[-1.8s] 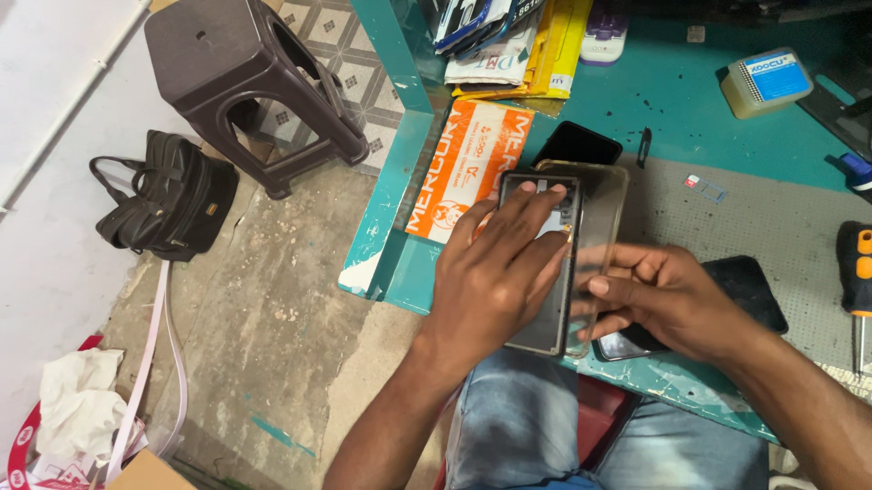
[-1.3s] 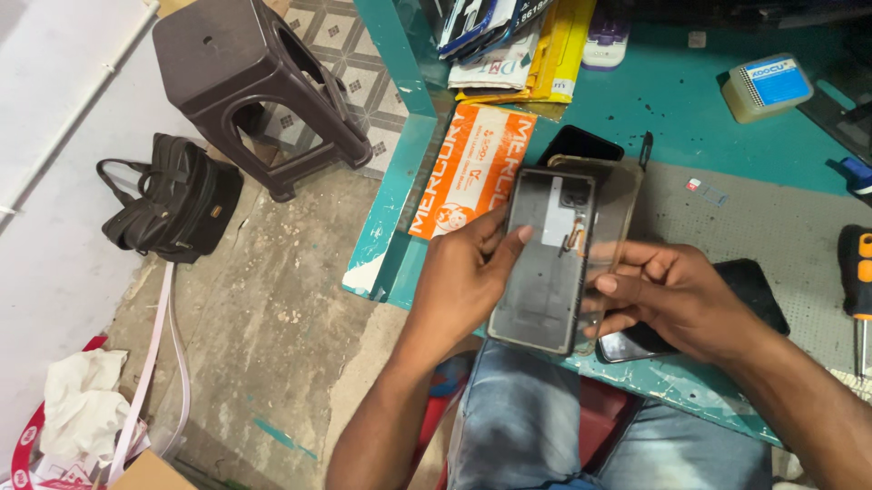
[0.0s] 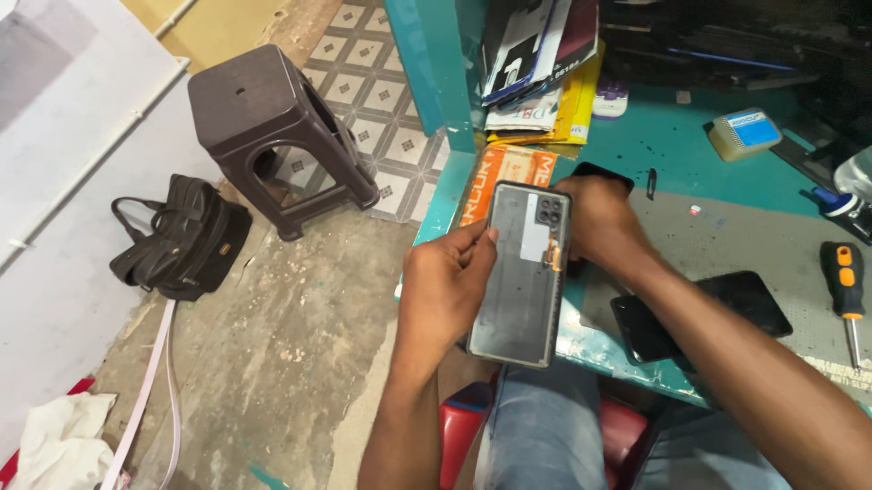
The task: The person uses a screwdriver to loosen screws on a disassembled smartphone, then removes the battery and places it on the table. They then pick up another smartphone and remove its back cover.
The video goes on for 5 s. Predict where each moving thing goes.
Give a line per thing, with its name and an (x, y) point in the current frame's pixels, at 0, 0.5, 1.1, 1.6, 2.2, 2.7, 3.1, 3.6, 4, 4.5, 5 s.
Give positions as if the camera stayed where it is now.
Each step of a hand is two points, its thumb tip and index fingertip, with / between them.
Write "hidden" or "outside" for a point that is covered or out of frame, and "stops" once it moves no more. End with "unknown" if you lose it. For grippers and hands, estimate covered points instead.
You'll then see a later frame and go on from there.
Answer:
disassembled phone frame with orange flex cable: (519, 274) (667, 342) (726, 388) (730, 389) (731, 381) (730, 378) (738, 369) (731, 381) (743, 375) (774, 384) (759, 401)
left hand: (494, 233)/(496, 225) (649, 292)/(649, 282) (708, 364)/(718, 304) (702, 365)/(726, 317) (733, 363)/(738, 336) (728, 358)/(735, 332) (731, 360)/(739, 332) (728, 374)/(735, 341) (720, 381)/(728, 351) (744, 403)/(751, 367) (733, 415)/(741, 371)
right hand: (551, 214)/(548, 214) (722, 362)/(695, 344) (748, 431)/(742, 405) (759, 428)/(744, 404) (767, 408)/(748, 382) (774, 405)/(751, 374) (790, 467)/(779, 415) (770, 480)/(746, 438) (776, 480)/(772, 459) (843, 401)/(841, 374) (843, 408)/(818, 382)

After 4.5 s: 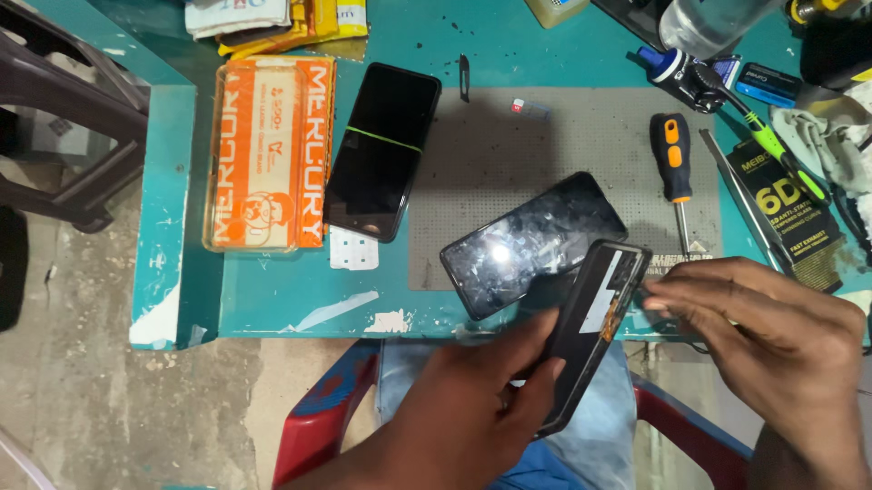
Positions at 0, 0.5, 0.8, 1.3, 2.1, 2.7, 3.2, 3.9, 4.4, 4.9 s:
disassembled phone frame with orange flex cable: (586, 336) (583, 345) (580, 351) (563, 364) (558, 369) (564, 378) (561, 390) (548, 403) (541, 400) (553, 396)
left hand: (556, 372)/(562, 318) (548, 386)/(555, 322) (546, 390)/(556, 327) (533, 388)/(551, 334) (530, 395)/(555, 331) (530, 397)/(561, 341) (532, 402)/(563, 352) (525, 403)/(560, 366) (513, 401)/(546, 352) (516, 407)/(552, 347)
right hand: (669, 307)/(663, 280) (669, 315)/(642, 297) (655, 331)/(632, 314) (640, 340)/(628, 331) (639, 346)/(623, 332) (644, 353)/(641, 345) (654, 383)/(629, 361) (657, 401)/(627, 376) (655, 404)/(624, 378) (659, 396)/(632, 379)

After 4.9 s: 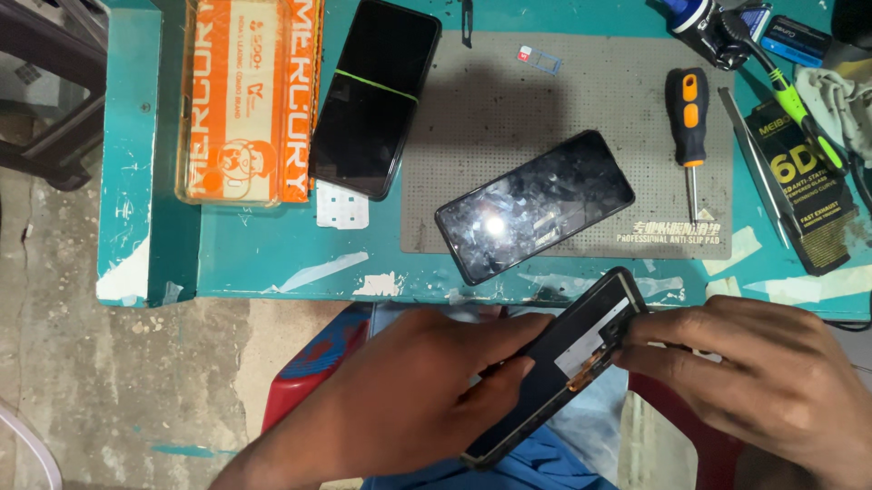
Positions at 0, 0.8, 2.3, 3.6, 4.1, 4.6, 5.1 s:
disassembled phone frame with orange flex cable: (555, 367) (564, 361) (541, 368) (546, 239) (551, 222) (533, 226) (526, 328)
left hand: (519, 380)/(560, 318) (524, 373)/(557, 310) (503, 353)/(537, 311) (563, 292)/(528, 185) (582, 282)/(550, 192) (562, 283)/(517, 186) (550, 393)/(505, 251)
right hand: (660, 368)/(635, 351) (654, 382)/(628, 351) (639, 389)/(625, 359) (607, 350)/(617, 326) (619, 339)/(619, 306) (612, 336)/(604, 309) (629, 354)/(618, 331)

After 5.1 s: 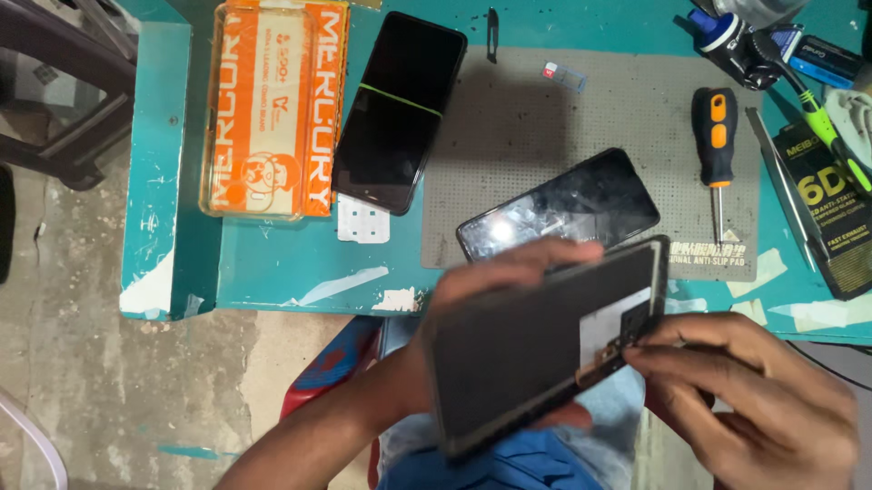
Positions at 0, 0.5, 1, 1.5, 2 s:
disassembled phone frame with orange flex cable: (548, 348) (562, 388) (596, 398) (611, 406) (613, 405)
left hand: (573, 419)/(537, 278) (558, 460)/(530, 375) (562, 469)/(584, 414) (577, 450)/(598, 420) (580, 456)/(602, 415)
right hand: (650, 376)/(639, 352) (646, 406)/(646, 374) (671, 412)/(658, 379) (695, 428)/(665, 388) (693, 435)/(654, 388)

